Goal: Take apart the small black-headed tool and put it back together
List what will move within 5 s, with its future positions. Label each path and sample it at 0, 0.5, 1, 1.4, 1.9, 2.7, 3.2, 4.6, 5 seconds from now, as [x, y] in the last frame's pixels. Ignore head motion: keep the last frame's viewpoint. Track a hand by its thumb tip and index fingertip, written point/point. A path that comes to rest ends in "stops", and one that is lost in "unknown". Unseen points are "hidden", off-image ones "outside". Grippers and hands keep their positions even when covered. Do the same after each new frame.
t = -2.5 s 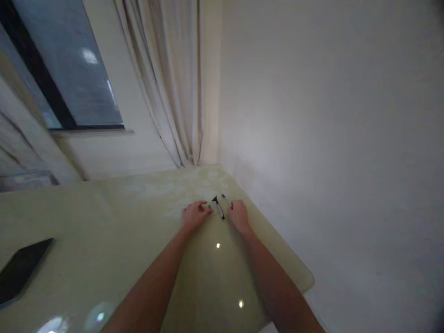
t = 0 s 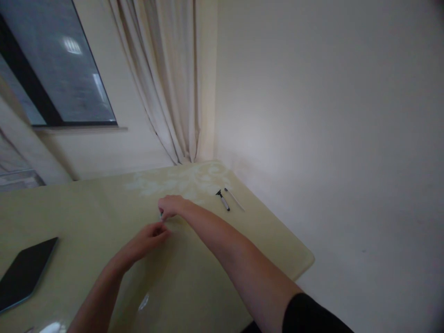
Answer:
black and silver razor handle: [224, 202] [224, 202] [213, 197] [154, 212] [151, 218] [149, 222] [150, 222] [210, 197] [206, 200]
green and black razor cartridge: [219, 192] [219, 192] [208, 191] [150, 204] [148, 208] [149, 210] [148, 210] [204, 189] [197, 198]
white toothbrush with dark bristles: [235, 199] [235, 199] [235, 199] [233, 198] [220, 200] [174, 217] [172, 198] stops
left hand: [172, 231]/[166, 237] [225, 210]/[218, 217] [211, 202]/[207, 207] [157, 217]/[151, 225] [156, 222]/[148, 233] [158, 223]/[150, 234] [158, 223]/[148, 235] [189, 192]/[191, 196] [202, 204]/[205, 194]
right hand: [162, 222]/[163, 215] [218, 186]/[217, 187] [230, 196]/[234, 196] [230, 196]/[232, 194] [218, 197]/[219, 196] [175, 209]/[176, 207] [187, 214]/[193, 220] [210, 194]/[206, 206] [205, 202]/[202, 217]

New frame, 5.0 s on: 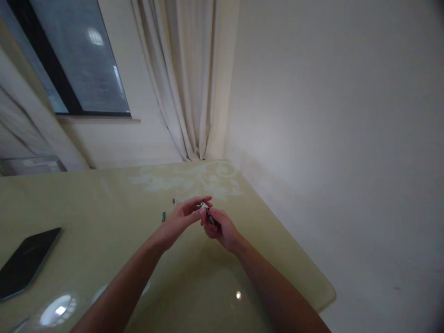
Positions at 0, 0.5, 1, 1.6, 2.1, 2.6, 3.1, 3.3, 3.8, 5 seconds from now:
black and silver razor handle: [210, 216] [215, 223] [214, 220] [210, 219] [210, 218] [212, 222] [211, 222] [214, 217] [226, 202] [211, 214]
green and black razor cartridge: [201, 204] [202, 209] [203, 209] [204, 210] [204, 213] [201, 213] [200, 216] [197, 211] [211, 208] [211, 204]
left hand: [207, 209]/[211, 198] [211, 220]/[213, 211] [211, 218]/[211, 208] [208, 217]/[210, 204] [208, 220]/[210, 204] [207, 219]/[210, 205] [206, 221]/[211, 207] [205, 216]/[209, 203] [214, 213]/[211, 202] [166, 222]/[164, 210]
right hand: [210, 208]/[205, 223] [212, 212]/[213, 230] [212, 211]/[214, 229] [210, 211]/[213, 228] [210, 212]/[214, 230] [210, 212]/[213, 230] [210, 214]/[215, 231] [212, 211]/[215, 228] [226, 193]/[225, 208] [204, 212]/[205, 216]

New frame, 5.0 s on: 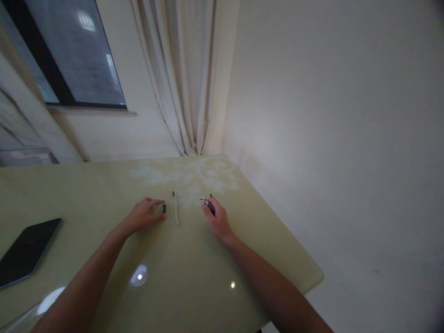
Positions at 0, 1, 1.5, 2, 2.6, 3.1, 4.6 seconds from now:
black and silver razor handle: [210, 206] [211, 204] [214, 205] [214, 210] [210, 219] hidden [209, 213]
green and black razor cartridge: [164, 209] [199, 204] [202, 207] [200, 209] [197, 214] [193, 199] [196, 202]
left hand: [165, 215]/[163, 203] [199, 214]/[201, 201] [202, 218]/[205, 204] [194, 201]/[196, 203] [201, 213]/[200, 221] [196, 208]/[197, 196] [199, 217]/[203, 200]
right hand: [203, 205]/[204, 209] [203, 208]/[197, 211] [202, 211]/[199, 213] [200, 213]/[200, 215] [201, 220]/[197, 212] unknown

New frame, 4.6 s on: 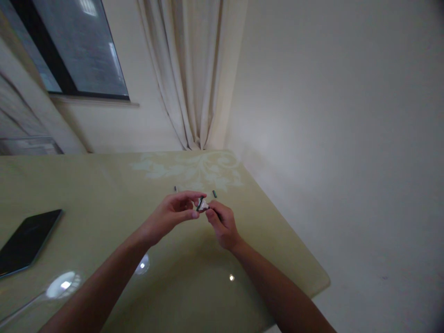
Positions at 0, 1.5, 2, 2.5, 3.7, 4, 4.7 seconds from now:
black and silver razor handle: [212, 210] [214, 210] [213, 212] [214, 209] [208, 217] stops
left hand: [201, 214]/[205, 197] [202, 216]/[206, 197] [201, 215]/[205, 199] [201, 212]/[203, 198] [204, 209]/[208, 206] stops

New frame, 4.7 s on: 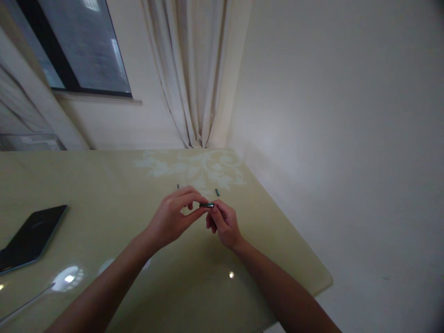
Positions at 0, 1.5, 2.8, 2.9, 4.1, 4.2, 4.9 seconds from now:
black and silver razor handle: [212, 216] [232, 187] [238, 195] stops
green and black razor cartridge: [207, 205] [225, 182] [233, 184] stops
green and black razor cartridge: [217, 191] [217, 191] [217, 191] [216, 192] [205, 207] [198, 211] [199, 211]
white toothbrush with dark bristles: [178, 187] [178, 187] [205, 193] [213, 193] [221, 193] [214, 198] [209, 199]
left hand: [208, 207]/[208, 205] [193, 199]/[190, 198] [201, 206]/[193, 216] [207, 207]/[199, 217] [206, 209]/[203, 203] [200, 214]/[195, 206] [200, 216]/[198, 204]
right hand: [212, 206]/[204, 212] [228, 189]/[229, 185] [224, 186]/[220, 191] [219, 187]/[213, 192] [211, 194]/[210, 203] [203, 201]/[204, 210] [199, 207]/[200, 213]

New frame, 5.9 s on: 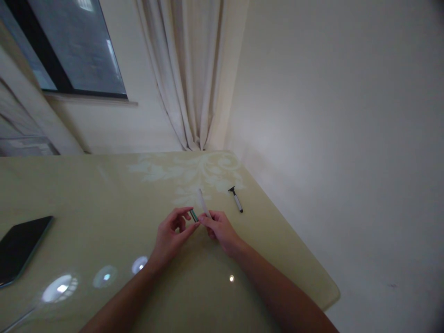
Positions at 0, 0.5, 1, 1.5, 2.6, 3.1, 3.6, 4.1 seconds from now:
green and black razor cartridge: [194, 216] [198, 217] [203, 222] [204, 225] [200, 220] [189, 212] [186, 211] [185, 211]
white toothbrush with dark bristles: [205, 206] [209, 205] [211, 204] [211, 204] [205, 209] [208, 203] [199, 215] [203, 214]
left hand: [197, 222]/[192, 209] [195, 220]/[194, 214] [200, 227]/[199, 223] [202, 229]/[201, 223] [202, 228]/[203, 215] [195, 218]/[190, 206] [192, 215]/[187, 204] [191, 214]/[187, 204]
right hand: [198, 217]/[200, 223] [202, 216]/[204, 219] [204, 215]/[209, 218] [203, 215]/[205, 220] [196, 225]/[197, 212] [204, 207]/[203, 211] [203, 213]/[197, 223] [205, 214]/[199, 220]

